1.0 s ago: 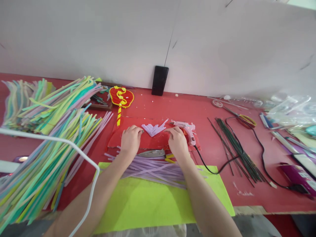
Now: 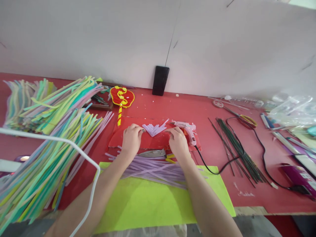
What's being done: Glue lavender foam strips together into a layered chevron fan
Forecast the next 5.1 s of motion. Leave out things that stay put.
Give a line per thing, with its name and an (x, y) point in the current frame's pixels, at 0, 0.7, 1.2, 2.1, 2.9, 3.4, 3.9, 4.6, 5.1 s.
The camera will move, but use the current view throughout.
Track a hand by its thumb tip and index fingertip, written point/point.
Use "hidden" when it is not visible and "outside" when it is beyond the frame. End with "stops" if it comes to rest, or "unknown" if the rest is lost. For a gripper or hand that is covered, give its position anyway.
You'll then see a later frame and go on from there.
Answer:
long lavender strip: hidden hidden (146, 173) (175, 125) (173, 126) (175, 120) (156, 123) (166, 129) (164, 131)
left hand: (141, 131)/(144, 131) (143, 125)/(140, 124) (133, 117)/(128, 117) (142, 124)/(140, 119) (140, 120)/(149, 121) (138, 119)/(148, 120) (124, 113)/(141, 114) (144, 126)/(138, 120) (151, 133)/(145, 130)
right hand: (173, 136)/(164, 132) (165, 136)/(158, 133) (150, 174)/(151, 174) (174, 127)/(175, 130) (172, 127)/(173, 133) (171, 126)/(172, 131) (154, 136)/(154, 140) (170, 132)/(168, 135) (163, 132)/(161, 132)

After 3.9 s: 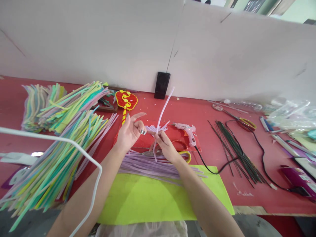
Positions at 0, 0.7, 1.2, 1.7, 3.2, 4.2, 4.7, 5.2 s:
long lavender strip: (159, 123) (167, 130) (166, 131) stops
left hand: (131, 113)/(145, 115) (147, 126)/(142, 121) (154, 133)/(149, 130) (155, 133)/(152, 130) (156, 134)/(153, 132) (154, 135)/(154, 132) (152, 130)/(152, 129) (151, 131)/(151, 129)
right hand: (156, 135)/(157, 139) (171, 132)/(170, 135) (164, 132)/(163, 133) (162, 134)/(159, 135) (160, 129)/(157, 132) (159, 133)/(155, 134) (160, 131)/(157, 131) (165, 134)/(165, 134)

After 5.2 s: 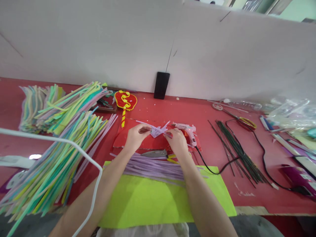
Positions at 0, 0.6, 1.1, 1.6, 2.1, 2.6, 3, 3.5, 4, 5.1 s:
long lavender strip: (163, 132) (163, 119) (158, 121) (156, 122) (155, 123) (175, 118) (176, 121) (176, 118) (169, 118) (184, 119)
left hand: (151, 132)/(151, 129) (153, 129)/(153, 132) (155, 132)/(156, 132) (156, 134)/(158, 133) (156, 135)/(158, 133) (157, 133)/(159, 131) (155, 131)/(156, 129) (154, 129)/(153, 127) (156, 133)/(157, 130) (138, 119)/(136, 129)
right hand: (165, 134)/(165, 134) (160, 132)/(158, 134) (160, 133)/(157, 133) (160, 134)/(157, 132) (160, 134)/(158, 132) (160, 131)/(158, 133) (159, 130)/(160, 137) (158, 131)/(156, 134) (157, 132)/(158, 138) (181, 122)/(176, 120)

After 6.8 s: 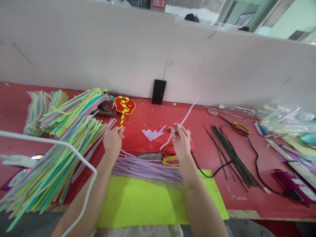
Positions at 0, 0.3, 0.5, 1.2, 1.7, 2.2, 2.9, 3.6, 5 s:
long lavender strip: (181, 124) (180, 125) (180, 125) (177, 125) (177, 125) (177, 125) (155, 136) stops
left hand: (122, 129)/(124, 132) (128, 130)/(129, 129) (131, 132)/(132, 131) (132, 131)/(133, 131) (132, 132)/(134, 131) (137, 133)/(139, 133) (149, 139)/(147, 139) (150, 140)/(147, 140) (148, 138)/(146, 133)
right hand: (178, 126)/(175, 126) (178, 126)/(175, 126) (177, 126)/(174, 126) (174, 126)/(171, 126) (174, 127)/(171, 126) (175, 127)/(172, 126) (149, 140)/(150, 139) stops

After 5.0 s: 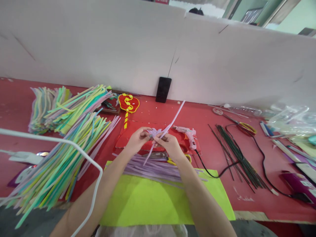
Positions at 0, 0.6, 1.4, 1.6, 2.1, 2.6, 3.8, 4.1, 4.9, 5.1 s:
long lavender strip: (163, 134) (164, 134) (164, 134) (164, 133) (164, 133) (163, 133) (185, 127) (186, 127) (188, 129) (181, 130)
left hand: (154, 136)/(152, 131) (155, 136)/(155, 138) (152, 136)/(154, 134) (151, 136)/(153, 134) (148, 135)/(151, 134) (147, 135)/(149, 133) (102, 121)/(103, 121) (102, 122)/(96, 115) (143, 130)/(144, 131) (151, 137)/(147, 137)
right hand: (155, 138)/(155, 139) (155, 137)/(153, 137) (157, 136)/(153, 135) (155, 136)/(152, 134) (153, 138)/(150, 133) (151, 140)/(148, 135) (175, 126)/(171, 125) (176, 126)/(172, 125) (180, 125)/(173, 126) (179, 125)/(172, 126)

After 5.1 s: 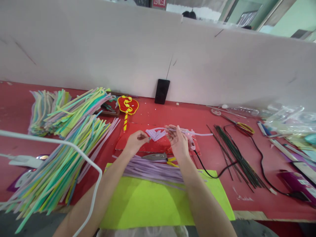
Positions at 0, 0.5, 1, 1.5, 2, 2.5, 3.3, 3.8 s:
long lavender strip: (180, 132) (169, 133) (166, 136) (159, 141) (162, 136) (169, 132) (177, 132) (184, 133)
left hand: (150, 138)/(147, 138) (147, 133)/(147, 131) (141, 127)/(149, 129) (139, 125)/(150, 128) (140, 126)/(149, 128) (156, 142)/(157, 138) (119, 123)/(116, 121) (150, 134)/(148, 127)
right hand: (178, 126)/(171, 127) (166, 130)/(160, 133) (163, 132)/(161, 141) (150, 143)/(150, 145) (153, 141)/(153, 142) (158, 137)/(158, 139) (179, 126)/(169, 128) (172, 129)/(165, 130)

